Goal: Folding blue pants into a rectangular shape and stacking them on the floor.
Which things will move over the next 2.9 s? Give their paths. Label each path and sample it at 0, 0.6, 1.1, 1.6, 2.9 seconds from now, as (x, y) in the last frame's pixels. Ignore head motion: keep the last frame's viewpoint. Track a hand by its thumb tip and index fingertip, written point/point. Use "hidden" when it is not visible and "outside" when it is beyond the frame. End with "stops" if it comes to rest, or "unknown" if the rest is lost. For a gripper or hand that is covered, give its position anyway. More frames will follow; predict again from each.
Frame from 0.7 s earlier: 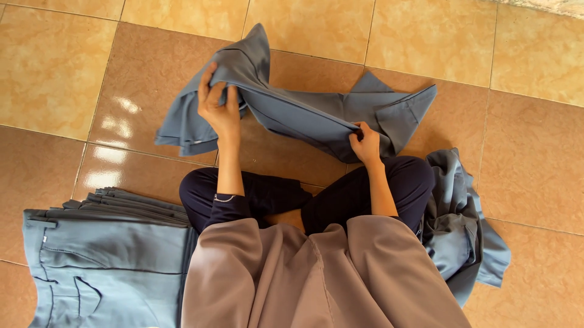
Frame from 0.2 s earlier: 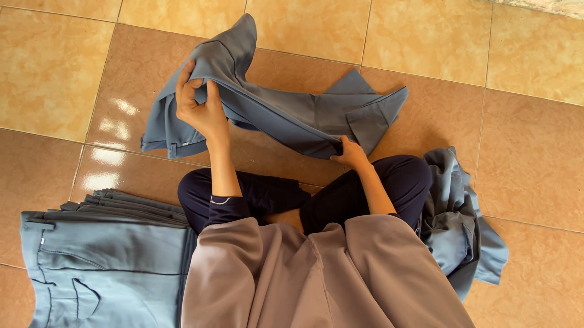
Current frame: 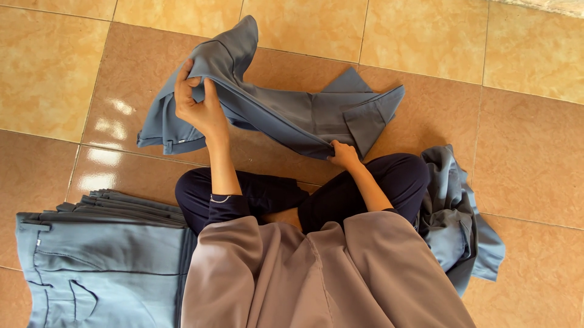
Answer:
blue pants: (281, 113) (307, 102) (305, 56) (293, 96) (259, 104)
left hand: (201, 81)/(205, 85) (203, 80)/(198, 74) (178, 93)/(174, 71) (211, 142)/(206, 127) (267, 153)/(260, 123)
right hand: (328, 158)/(331, 145) (427, 90)/(425, 81) (426, 99)/(426, 88) (367, 139)/(368, 130) (363, 135)/(387, 127)

